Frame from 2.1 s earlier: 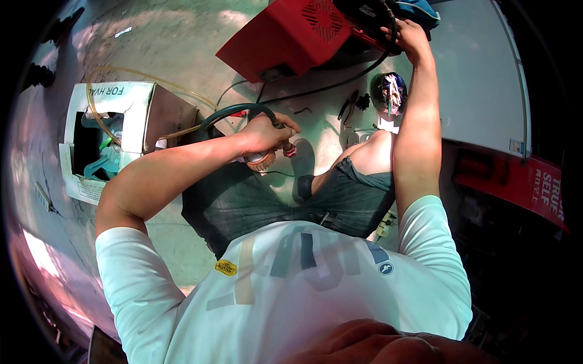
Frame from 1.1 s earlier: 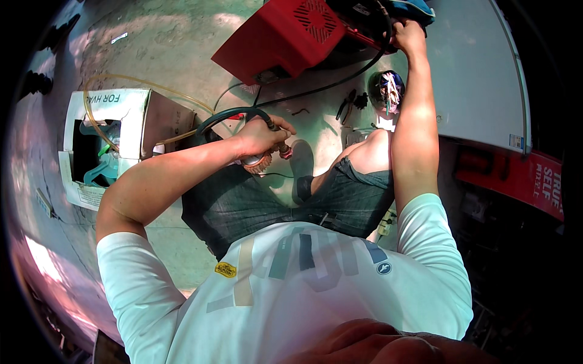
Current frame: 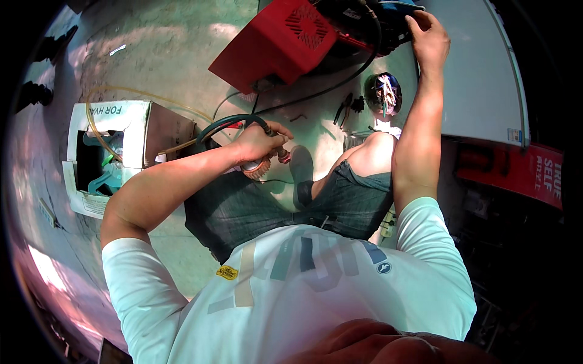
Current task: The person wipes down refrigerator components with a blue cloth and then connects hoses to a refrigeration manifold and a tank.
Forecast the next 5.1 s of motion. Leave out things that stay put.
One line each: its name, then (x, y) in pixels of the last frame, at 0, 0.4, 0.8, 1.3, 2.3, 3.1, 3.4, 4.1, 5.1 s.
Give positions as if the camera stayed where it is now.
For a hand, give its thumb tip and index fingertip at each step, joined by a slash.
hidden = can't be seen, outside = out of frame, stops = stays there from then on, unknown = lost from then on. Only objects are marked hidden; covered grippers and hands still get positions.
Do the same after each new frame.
blue cloth: (401, 8) hidden hidden hidden hidden outside outside hidden hidden
left hand: (284, 138)/(289, 140) (286, 137)/(290, 138) (285, 136)/(289, 137) (287, 136)/(290, 137) (282, 135)/(286, 136) (288, 135)/(291, 135) (289, 136)/(293, 136) (292, 135)/(296, 136) (295, 134)/(300, 134)
right hand: (403, 15)/(408, 10) (422, 9)/outside outside outside outside outside outside outside outside

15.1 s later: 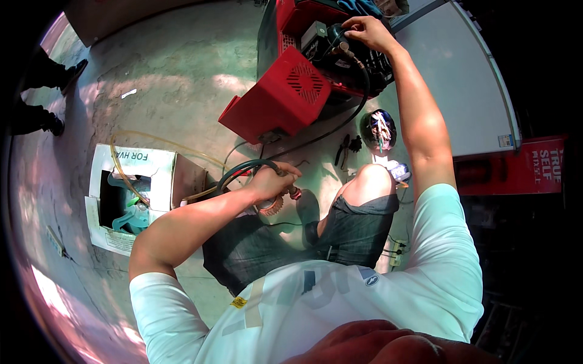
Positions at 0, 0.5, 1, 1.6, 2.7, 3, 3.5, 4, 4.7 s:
blue cloth: (360, 6) (360, 6) (360, 6) (355, 7) (361, 31) (350, 29) (351, 29) (354, 31) (362, 32)
right hand: (347, 34)/(344, 26) (338, 23)/(335, 19) (334, 23)/(331, 23) (362, 12)/(365, 2) (380, 14)/(383, 13) (348, 35)/(351, 19) (349, 39)/(353, 20) (348, 38)/(354, 21) (369, 24)/(373, 16)

